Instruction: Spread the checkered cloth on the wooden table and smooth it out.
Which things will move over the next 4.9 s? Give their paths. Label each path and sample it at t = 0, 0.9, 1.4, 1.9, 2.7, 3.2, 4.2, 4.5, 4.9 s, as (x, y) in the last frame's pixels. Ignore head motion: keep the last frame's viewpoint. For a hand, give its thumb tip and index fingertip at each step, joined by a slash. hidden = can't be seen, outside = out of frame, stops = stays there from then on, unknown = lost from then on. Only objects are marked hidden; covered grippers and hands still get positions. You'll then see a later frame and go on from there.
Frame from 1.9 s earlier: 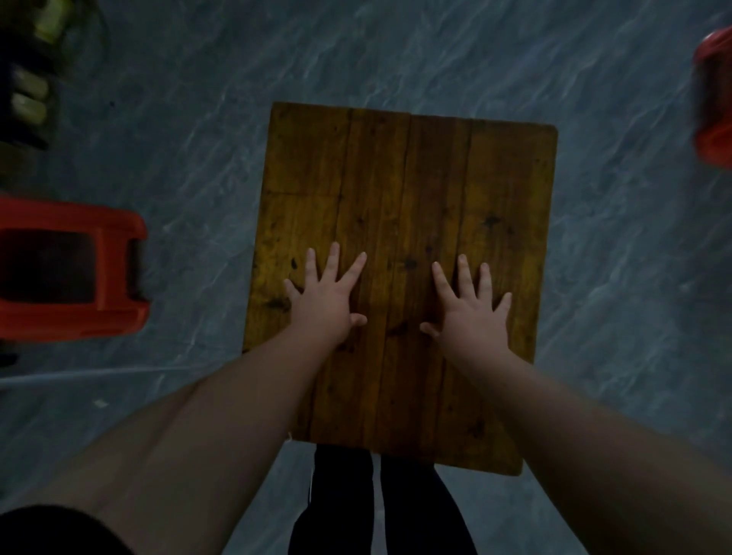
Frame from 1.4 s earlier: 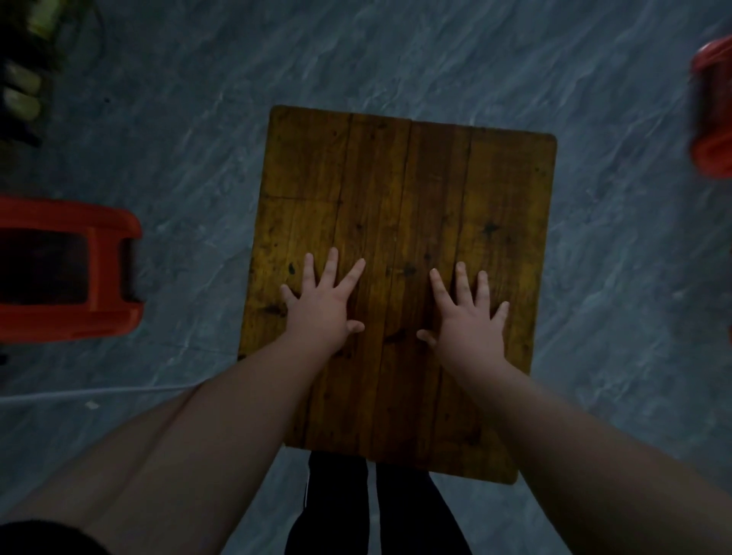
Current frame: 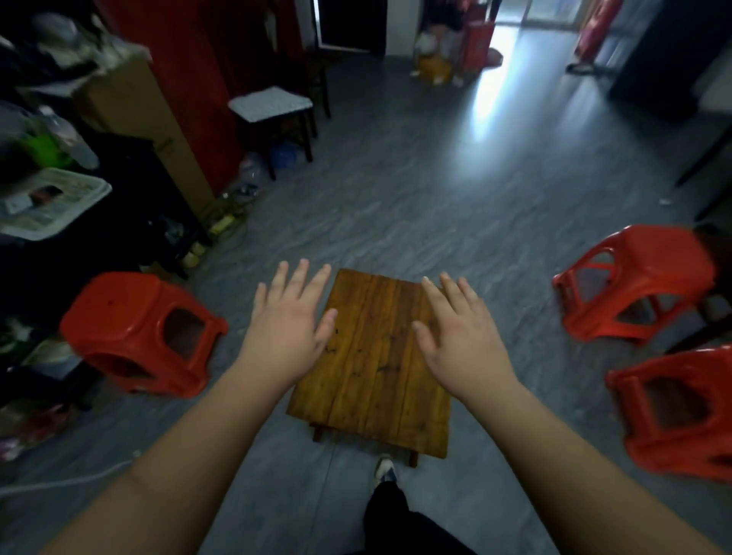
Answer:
left hand: (334, 307)/(324, 261) (630, 186)/(617, 145) (563, 104)/(547, 75) (494, 51)/(480, 31) (405, 26)/(390, 12) (330, 14)/(316, 2) (280, 86)/(269, 79) (280, 119)/(270, 104) (275, 118)/(270, 109)
right hand: (418, 322)/(429, 280) (701, 197)/(706, 157) (608, 103)/(607, 72) (531, 42)/(527, 20) (425, 10)/outside (351, 3)/outside (291, 80)/(283, 74) (293, 111)/(282, 102) (296, 109)/(282, 104)

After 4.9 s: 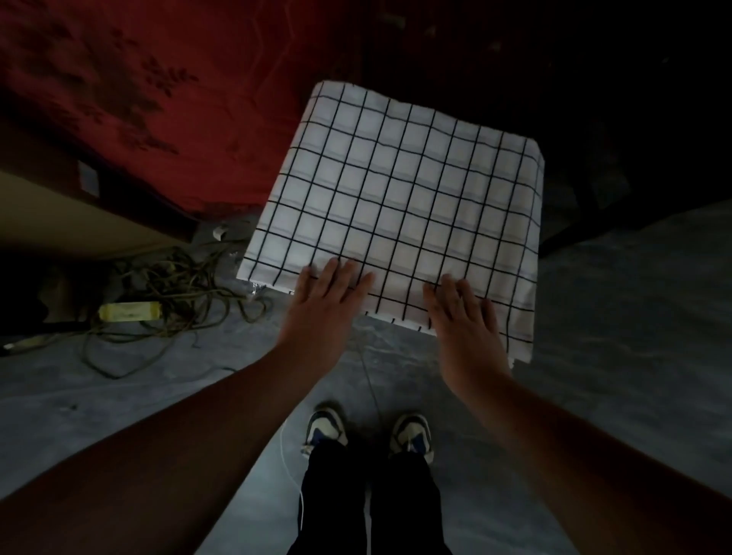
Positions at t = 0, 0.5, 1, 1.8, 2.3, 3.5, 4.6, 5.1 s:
white checkered cloth: (403, 212) (355, 241) hidden hidden hidden hidden hidden hidden
left hand: (340, 320)/(369, 267) (223, 324)/(281, 249) unknown
right hand: (452, 342)/(432, 279) (487, 360)/(457, 222) unknown

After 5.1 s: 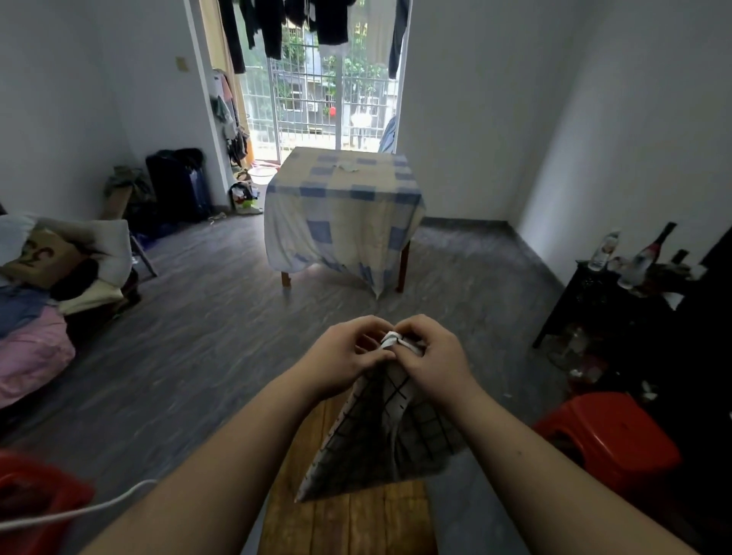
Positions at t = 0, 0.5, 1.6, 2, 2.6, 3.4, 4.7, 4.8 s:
white checkered cloth: (380, 429) (383, 391) (371, 387) (332, 354) (328, 373) (342, 400) (289, 412) (275, 411)
left hand: (393, 354)/(400, 336) (386, 323)/(391, 317) (335, 303)/(333, 306) (301, 275)/(304, 280) (313, 277)/(317, 281) (307, 324)/(340, 305) (260, 310)/(263, 320) (249, 306)/(251, 311)
right hand: (391, 345)/(391, 339) (409, 347)/(410, 323) (402, 332)/(387, 324) (389, 341)/(387, 334) (346, 319)/(347, 302) (371, 322)/(337, 305) (409, 311)/(398, 309) (401, 316)/(393, 309)

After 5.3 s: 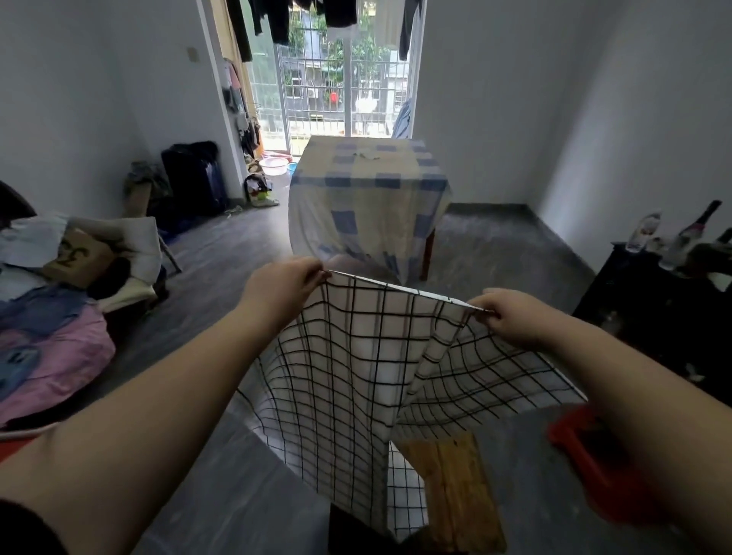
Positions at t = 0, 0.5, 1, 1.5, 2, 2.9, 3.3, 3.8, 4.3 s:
white checkered cloth: (366, 383) (390, 356) (385, 298) (413, 249) (413, 257) (406, 379) (418, 429) (409, 489) (406, 477)
left hand: (327, 270)/(317, 278) (325, 258)/(324, 266) (339, 160)/(347, 163) (343, 113)/(347, 117) (335, 182)/(340, 183) (321, 386)/(331, 382) (335, 480)/(344, 473) outside outside
right hand: (475, 316)/(463, 319) (494, 236)/(478, 232) (498, 176)/(485, 178) (509, 130)/(498, 130) (496, 194)/(493, 197) (521, 388)/(516, 389) (532, 502)/(519, 489) outside outside

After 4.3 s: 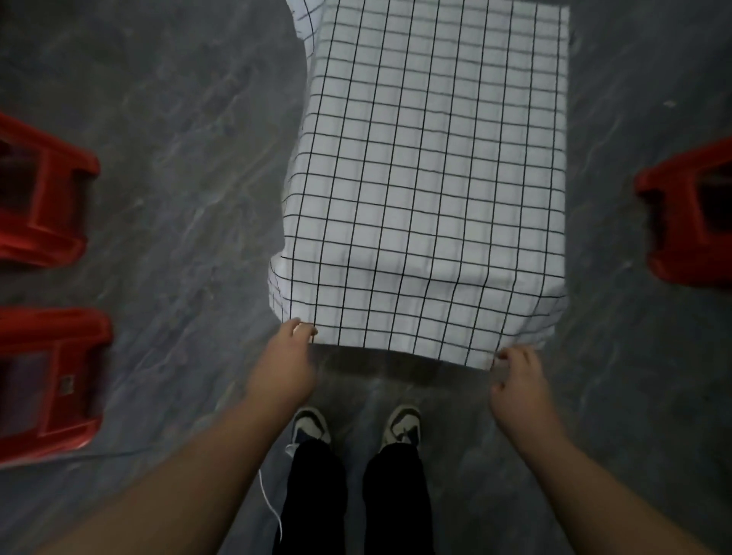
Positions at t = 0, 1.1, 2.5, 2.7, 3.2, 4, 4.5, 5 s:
white checkered cloth: (429, 166) (457, 127) (442, 118) (442, 118) (442, 118) (442, 118) (443, 127) (433, 127)
left hand: (303, 360)/(314, 333) (438, 289)/(446, 257) (387, 271)/(389, 207) (385, 266)/(388, 205) (386, 266)/(383, 207) (543, 285)/(558, 226) (547, 282)/(552, 239) (550, 288)/(552, 238)
right hand: (503, 383)/(497, 361) (558, 352)/(556, 318) (498, 294)/(494, 234) (503, 292)/(494, 234) (504, 295)/(494, 235) (557, 307)/(572, 266) (568, 306)/(555, 286) (551, 307)/(546, 291)

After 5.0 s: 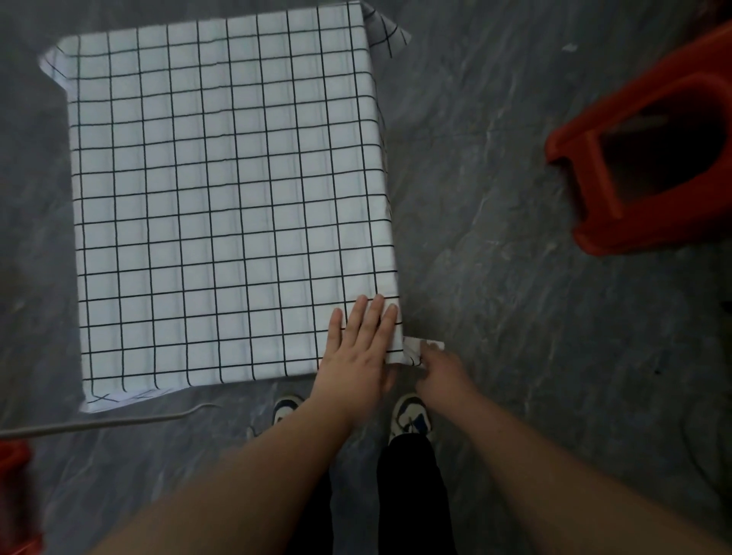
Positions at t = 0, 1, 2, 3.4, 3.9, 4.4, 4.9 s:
left hand: (395, 364)/(387, 305) (390, 363)/(378, 302) (367, 212)/(358, 175) (353, 90)/(338, 55) (351, 82)/(338, 51) (358, 73)/(332, 44) (371, 48)/(317, 19)
right hand: (413, 374)/(417, 345) (396, 363)/(388, 343) (389, 195)/(372, 197) (372, 62)/(359, 91) (377, 115)/(366, 82) (411, 36)/(390, 75) (394, 17)/outside

